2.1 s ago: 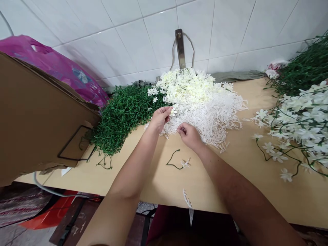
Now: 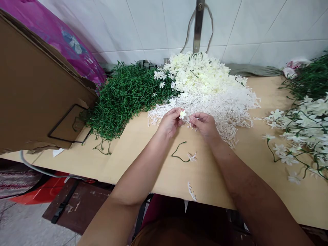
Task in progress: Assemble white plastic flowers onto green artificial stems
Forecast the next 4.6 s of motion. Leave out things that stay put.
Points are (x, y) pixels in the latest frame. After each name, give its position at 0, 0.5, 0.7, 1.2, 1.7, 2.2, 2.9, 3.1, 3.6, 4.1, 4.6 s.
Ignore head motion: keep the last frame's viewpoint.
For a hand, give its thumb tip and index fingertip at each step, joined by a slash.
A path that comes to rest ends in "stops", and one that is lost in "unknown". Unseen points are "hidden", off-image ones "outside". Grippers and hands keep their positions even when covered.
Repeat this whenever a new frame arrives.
small cream-white plastic flower: (182, 114) (186, 117) (187, 116) (186, 116) (187, 117) (189, 119) (193, 114) (190, 114) (190, 113) (192, 119) (192, 118)
left hand: (185, 108)/(182, 111) (188, 112)/(186, 114) (188, 111)/(185, 114) (188, 111)/(185, 114) (189, 112)/(186, 116) (190, 112)/(189, 116) (187, 118)/(196, 113) (186, 115)/(190, 115) (189, 117)/(185, 124) (190, 119)/(185, 126) (191, 120)/(185, 127)
right hand: (188, 118)/(189, 119) (187, 118)/(187, 119) (187, 118)/(187, 119) (186, 119)/(186, 119) (187, 121)/(187, 121) (188, 124)/(190, 126) (193, 117)/(193, 120) (191, 117)/(191, 118) (192, 116)/(193, 116) (194, 118)/(194, 120) (196, 118)/(195, 121)

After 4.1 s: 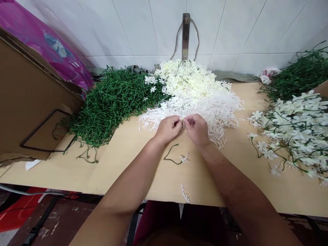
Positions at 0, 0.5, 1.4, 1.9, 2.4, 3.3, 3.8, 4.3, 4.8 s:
left hand: (182, 122)/(176, 128) (182, 123)/(177, 129) (182, 124)/(179, 129) (182, 122)/(179, 128) (183, 123)/(180, 129) (182, 118)/(182, 120) (186, 119)/(183, 119) (185, 117)/(182, 118) (180, 114)/(178, 118)

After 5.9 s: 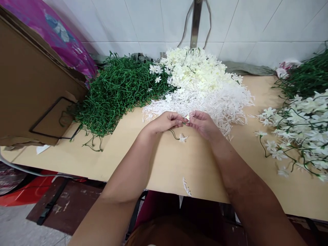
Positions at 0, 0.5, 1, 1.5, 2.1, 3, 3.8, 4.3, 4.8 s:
green forked stem with white blossom: (174, 132) (172, 128) (174, 128) (177, 125) (180, 127) (180, 129) (182, 129) (180, 128) (179, 127)
left hand: (185, 124)/(185, 123) (185, 118)/(182, 120) (184, 116)/(180, 119) (185, 115)/(182, 119) (186, 116)/(183, 119) (188, 112)/(185, 119) (188, 114)/(186, 121) (190, 113)/(185, 118) (188, 110)/(184, 116)
right hand: (187, 118)/(190, 119) (186, 118)/(189, 118) (183, 119)/(188, 119) (182, 117)/(189, 118) (180, 122)/(188, 122) (186, 114)/(190, 116) (184, 117)/(189, 118) (189, 115)/(190, 114) (187, 114)/(191, 115)

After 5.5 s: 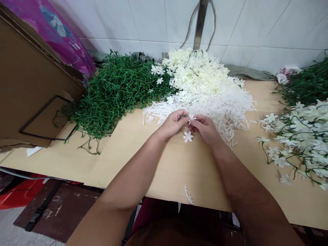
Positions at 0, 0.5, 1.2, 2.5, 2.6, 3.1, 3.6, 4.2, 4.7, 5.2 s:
green forked stem with white blossom: (184, 131) (184, 132) (182, 133) (181, 133) (181, 133) (180, 133) (181, 136) (181, 137) (182, 133) (183, 132)
left hand: (194, 118)/(189, 120) (193, 119)/(189, 121) (187, 119)/(184, 123) (190, 119)/(183, 123) (190, 119)/(182, 123) (188, 120)/(187, 125) (189, 121)/(190, 128) (189, 122)/(191, 129) (191, 118)/(188, 126) (192, 119)/(188, 126)
right hand: (188, 121)/(189, 123) (188, 123)/(190, 127) (189, 121)/(194, 128) (189, 122)/(192, 127) (189, 122)/(193, 127) (189, 124)/(192, 127) (189, 125)/(190, 130) (189, 125)/(192, 130) (189, 122)/(191, 129) (190, 123)/(194, 131)

